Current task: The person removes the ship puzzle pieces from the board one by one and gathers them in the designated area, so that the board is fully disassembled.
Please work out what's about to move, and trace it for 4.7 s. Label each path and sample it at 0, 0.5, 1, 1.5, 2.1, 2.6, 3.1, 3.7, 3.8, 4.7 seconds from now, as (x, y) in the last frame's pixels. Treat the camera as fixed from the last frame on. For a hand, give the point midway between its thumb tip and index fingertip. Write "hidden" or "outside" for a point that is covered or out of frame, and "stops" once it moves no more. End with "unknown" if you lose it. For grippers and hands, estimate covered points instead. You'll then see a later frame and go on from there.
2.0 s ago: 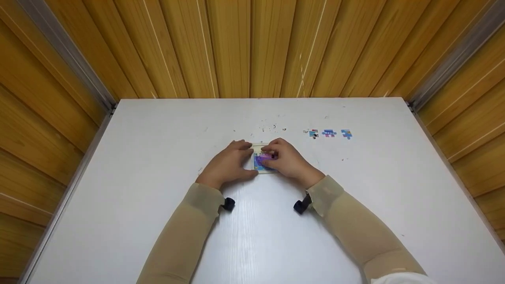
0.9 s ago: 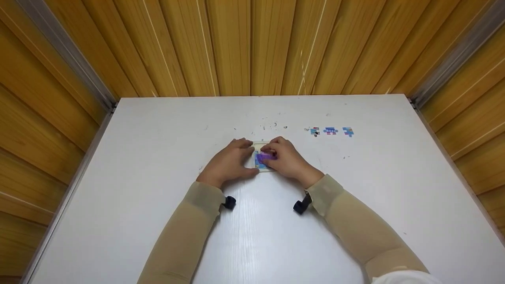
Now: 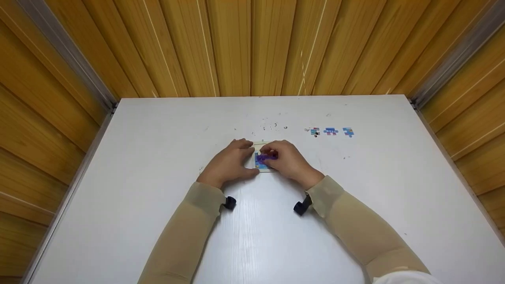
blue and purple puzzle piece: (263, 158) (261, 160) (262, 153) (283, 139) (302, 136) (310, 138) (313, 145) (318, 146) stops
right hand: (266, 159) (266, 159) (270, 152) (291, 141) (310, 138) (318, 140) (320, 146) (325, 147) stops

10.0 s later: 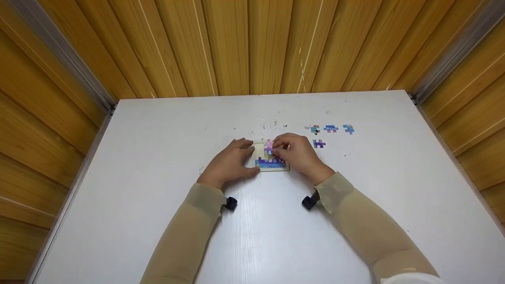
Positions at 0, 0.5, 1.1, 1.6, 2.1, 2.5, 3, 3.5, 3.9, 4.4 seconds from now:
pink and purple puzzle piece: (269, 146) (270, 142) (289, 136) (317, 126) (329, 132) (334, 137) (334, 141) (335, 142) stops
right hand: (276, 153) (278, 147) (298, 143) (325, 134) (336, 138) (342, 143) (343, 146) (344, 147) (345, 145) (329, 138)

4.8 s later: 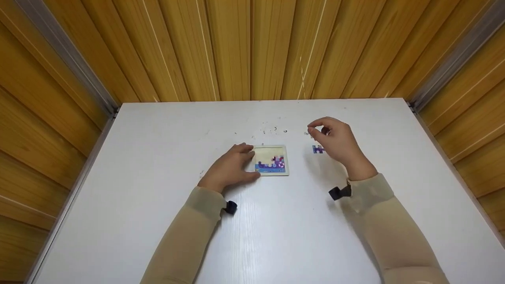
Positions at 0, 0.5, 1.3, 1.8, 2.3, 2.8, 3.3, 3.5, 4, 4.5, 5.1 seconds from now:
dark purple puzzle piece with lifebuoy pattern: (279, 159) (279, 159) (279, 159) (279, 159) (279, 160) (279, 160) (279, 160) (279, 159) (279, 159) (279, 159) (282, 149)
right hand: (312, 131) (296, 134) (280, 150) (279, 158) (279, 163) (280, 163) (280, 163) (280, 164) (281, 162) (281, 162) (284, 150)

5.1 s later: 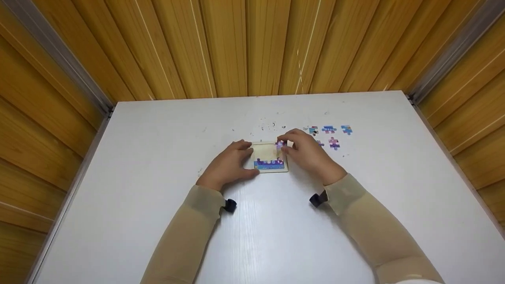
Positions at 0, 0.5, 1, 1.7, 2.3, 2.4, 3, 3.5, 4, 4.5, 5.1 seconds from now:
dark purple puzzle piece with lifebuoy pattern: (281, 145) (293, 140) (316, 136) (338, 131) (347, 136) (348, 136) (350, 142) (352, 143) (351, 143) (348, 143) hidden
right hand: (283, 146) (296, 143) (322, 139) (345, 135) (354, 138) (354, 139) (355, 143) (358, 145) (359, 144) (349, 136) (309, 122)

